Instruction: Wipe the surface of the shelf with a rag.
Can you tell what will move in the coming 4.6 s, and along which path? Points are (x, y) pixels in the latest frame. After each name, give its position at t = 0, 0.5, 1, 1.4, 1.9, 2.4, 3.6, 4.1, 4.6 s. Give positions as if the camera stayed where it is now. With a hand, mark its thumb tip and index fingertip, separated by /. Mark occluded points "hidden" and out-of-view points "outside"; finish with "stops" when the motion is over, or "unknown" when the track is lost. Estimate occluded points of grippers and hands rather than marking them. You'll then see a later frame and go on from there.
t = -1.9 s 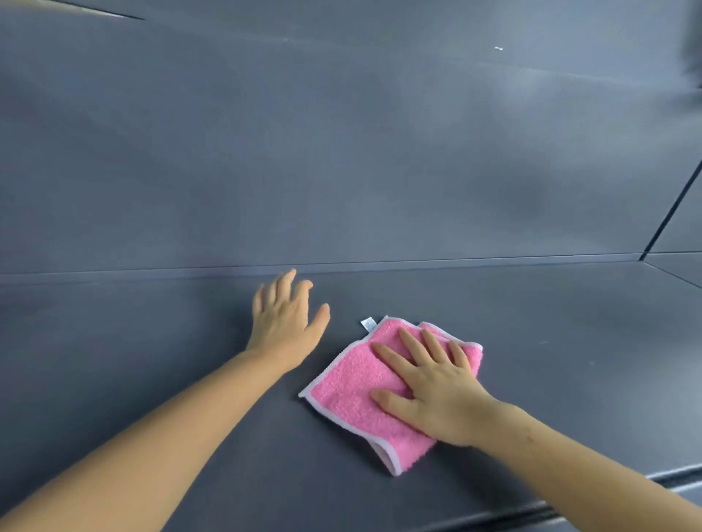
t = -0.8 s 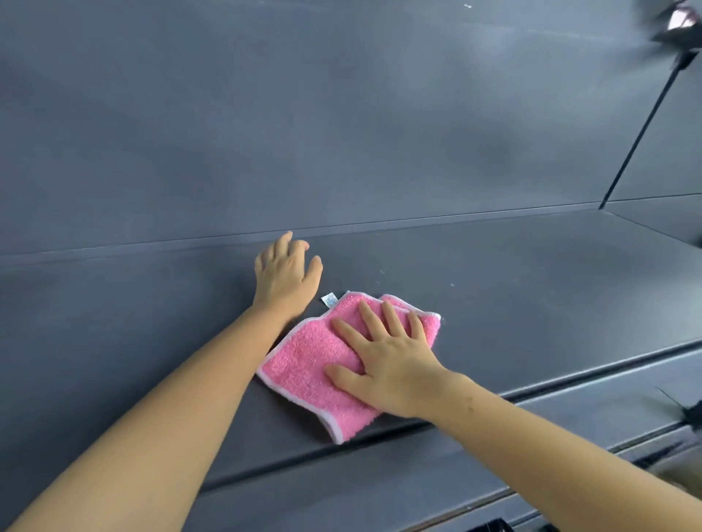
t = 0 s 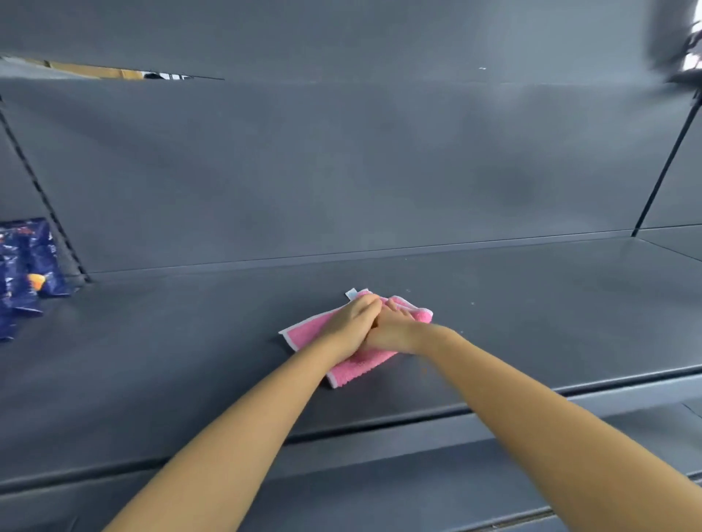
pink cleaning rag: (353, 336) (366, 342) (328, 284) (319, 359) (272, 328) (235, 334) (124, 306) (78, 337) (1, 400)
left hand: (382, 301)/(393, 308) (398, 341)/(399, 312) (357, 278)/(353, 262) (354, 365)/(365, 327) (304, 327)/(310, 300) (270, 329)/(276, 302) (159, 292)/(148, 279) (116, 318)/(107, 301) (57, 369)/(39, 346)
right hand: (357, 331)/(356, 321) (420, 294)/(416, 294) (403, 300)/(409, 289) (411, 301)/(414, 293) (412, 301)/(415, 295) (345, 304)/(350, 297) (253, 297)/(259, 293) (251, 299)/(257, 292) (157, 333)/(168, 326)

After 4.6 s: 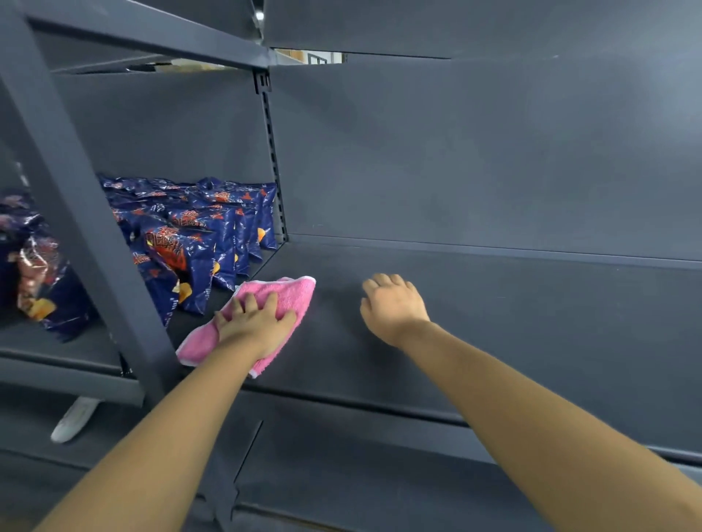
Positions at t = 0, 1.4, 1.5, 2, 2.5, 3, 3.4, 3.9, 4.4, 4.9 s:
pink cleaning rag: (251, 322) (269, 397) (255, 391) (263, 385) (452, 416) outside outside outside outside outside
left hand: (288, 308)/(272, 286) (233, 426)/(294, 353) (226, 422)/(272, 346) (218, 439)/(236, 364) (405, 444)/(420, 390) (670, 504)/(676, 434) outside outside outside outside
right hand: (366, 295)/(368, 291) (295, 418)/(281, 348) (270, 420)/(263, 347) (257, 410)/(255, 343) (478, 479)/(458, 423) outside outside outside outside outside

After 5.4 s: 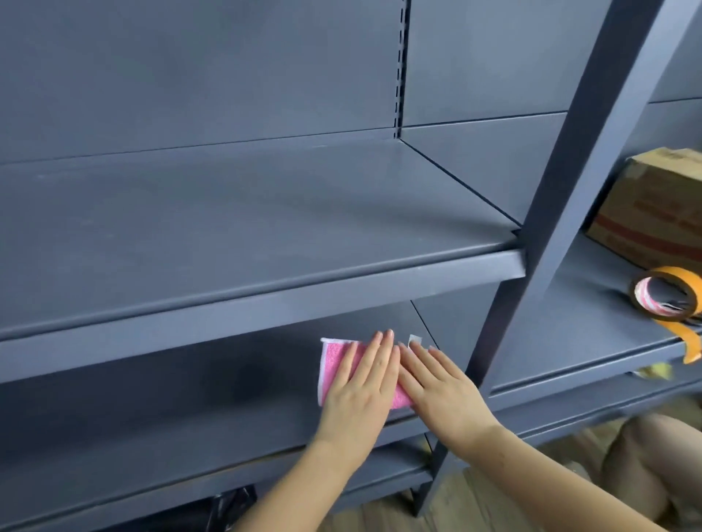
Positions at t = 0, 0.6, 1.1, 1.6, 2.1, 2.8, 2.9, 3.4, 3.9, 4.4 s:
pink cleaning rag: (378, 374) (373, 385) (366, 393) (378, 372) (381, 308) (362, 296) (362, 295) (369, 290) (295, 315) (310, 378)
left hand: (372, 391)/(384, 348) (317, 367)/(305, 341) (307, 366)/(303, 339) (304, 372)/(303, 338) (308, 386)/(308, 379) (306, 381)/(305, 335) (312, 371)/(305, 337) (295, 323)/(280, 303) (281, 314)/(266, 294) (221, 341)/(210, 325)
right hand: (414, 394)/(397, 361) (345, 396)/(349, 359) (332, 401)/(337, 363) (349, 375)/(351, 346) (353, 305)/(360, 288) (336, 297)/(342, 279) (337, 297)/(342, 279) (344, 291)/(352, 277) (275, 330)/(271, 304) (280, 390)/(277, 358)

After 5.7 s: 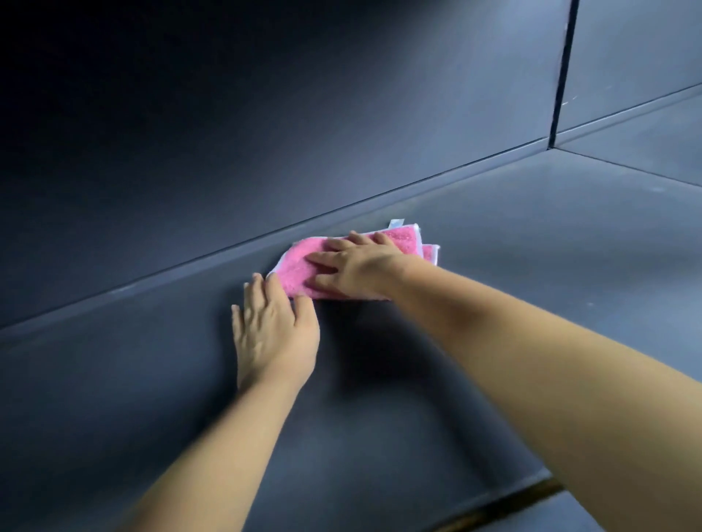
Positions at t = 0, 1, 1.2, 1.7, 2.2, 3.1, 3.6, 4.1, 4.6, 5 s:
pink cleaning rag: (349, 263) (300, 491) (309, 429) (321, 304) (299, 272) outside (120, 513) (103, 513) (87, 515) outside
left hand: (290, 292)/(268, 264) (183, 333)/(173, 307) (158, 339)/(147, 312) (154, 358)/(128, 324) (142, 359)/(129, 325) outside/(9, 386) (0, 486)/outside (63, 488)/(104, 404) outside/(147, 414) (53, 525)/(140, 454)
right hand: (308, 277)/(307, 250) outside/(216, 446) (229, 479)/(224, 393) (264, 321)/(276, 279) (246, 282)/(267, 254) outside outside/(44, 471) (190, 379)/(177, 322) (261, 361)/(265, 336) (265, 342)/(282, 333)

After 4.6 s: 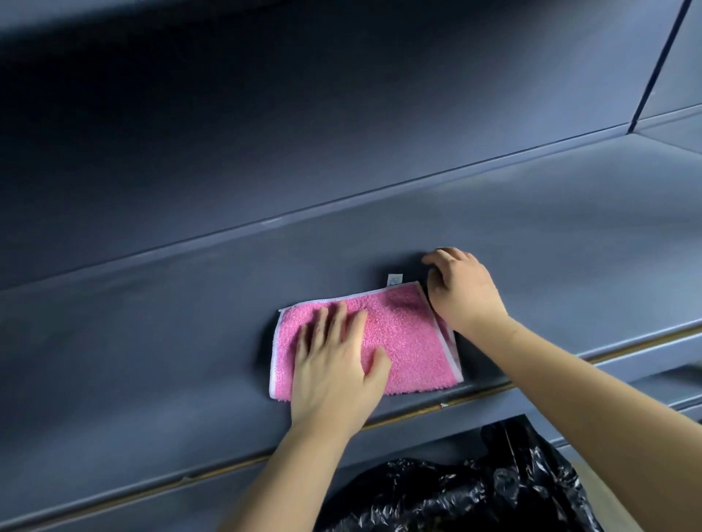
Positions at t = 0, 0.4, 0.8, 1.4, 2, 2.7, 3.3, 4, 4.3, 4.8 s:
pink cleaning rag: (360, 343) (329, 374) (366, 320) (361, 316) (288, 267) (316, 312) (276, 365) (237, 340) (182, 304) (203, 392)
left hand: (377, 350)/(365, 297) (329, 351)/(382, 314) (414, 311)/(416, 282) (405, 324)/(415, 282) (327, 263)/(323, 236) (351, 304)/(352, 267) (304, 366)/(318, 311) (265, 323)/(267, 283) (211, 289)/(207, 265) (229, 380)/(230, 314)
right hand: (434, 271)/(424, 258) (437, 259)/(436, 257) (429, 257)/(434, 258) (426, 256)/(433, 260) (421, 257)/(431, 255) (368, 277)/(391, 265) (329, 286)/(347, 276) (290, 293)/(305, 286) (286, 299)/(303, 293) (282, 301)/(303, 288)

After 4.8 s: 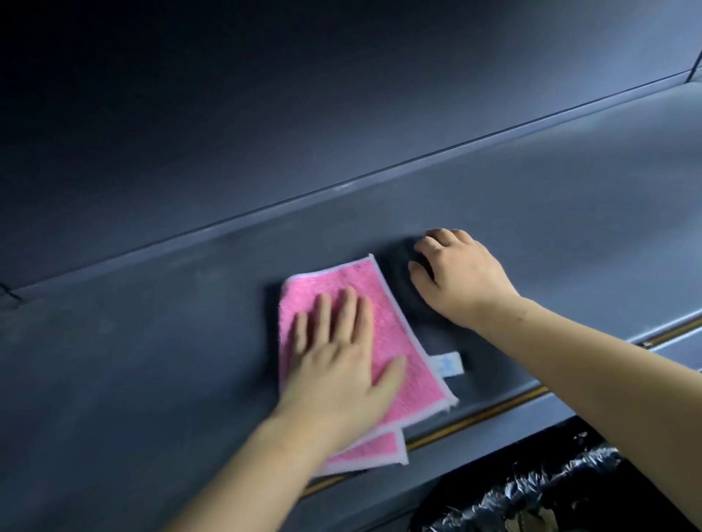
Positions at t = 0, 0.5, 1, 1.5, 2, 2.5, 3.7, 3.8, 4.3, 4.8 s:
pink cleaning rag: (356, 362) (275, 350) (148, 337) (174, 360) (176, 445) (29, 401) outside outside outside outside
left hand: (402, 341)/(358, 276) (310, 326)/(286, 277) (181, 311)/(164, 280) (210, 340)/(196, 290) (204, 449)/(219, 342) (78, 364)/(56, 333) outside outside outside outside/(59, 520)
right hand: (409, 259)/(417, 247) (273, 294)/(281, 277) (255, 308)/(270, 298) (226, 316)/(242, 305) (215, 320)/(229, 299) (204, 327)/(223, 305) (36, 507)/(56, 457) outside outside outside

